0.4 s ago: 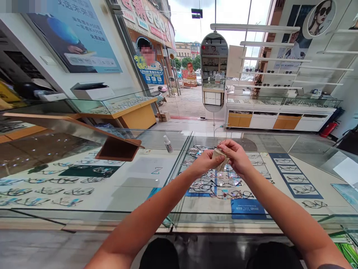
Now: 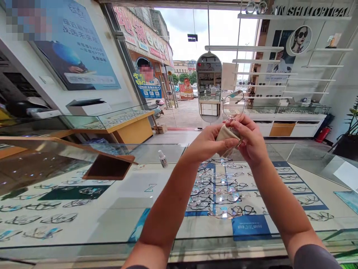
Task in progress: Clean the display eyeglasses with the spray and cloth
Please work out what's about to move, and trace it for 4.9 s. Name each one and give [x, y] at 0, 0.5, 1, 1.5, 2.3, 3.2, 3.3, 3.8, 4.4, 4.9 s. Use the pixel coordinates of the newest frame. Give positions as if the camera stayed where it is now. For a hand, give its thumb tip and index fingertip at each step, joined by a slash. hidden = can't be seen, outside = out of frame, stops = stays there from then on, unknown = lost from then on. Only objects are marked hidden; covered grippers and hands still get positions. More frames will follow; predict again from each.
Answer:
beige cleaning cloth: [227, 139] [233, 148] [244, 142] [252, 142] [248, 138] [229, 127] [229, 127] [228, 122] stops
thin metal-framed eyeglasses: [232, 120] [235, 124] [249, 118] [255, 117] [251, 115] [239, 137] [238, 136] stops
left hand: [243, 143]/[238, 140] [253, 142]/[244, 146] [269, 138]/[253, 141] [268, 137]/[259, 139] [255, 121]/[251, 133] [230, 109]/[233, 119] [231, 112]/[234, 120] [241, 118]/[235, 116] [229, 108]/[234, 117] [242, 123]/[234, 117]
right hand: [231, 122]/[233, 126] [237, 127]/[237, 131] [250, 121]/[253, 127] [258, 114]/[255, 121] [252, 117]/[253, 125] [237, 129]/[241, 133] [237, 129]/[241, 133] [234, 131]/[237, 134] [237, 134]/[239, 136] [238, 132]/[239, 135]

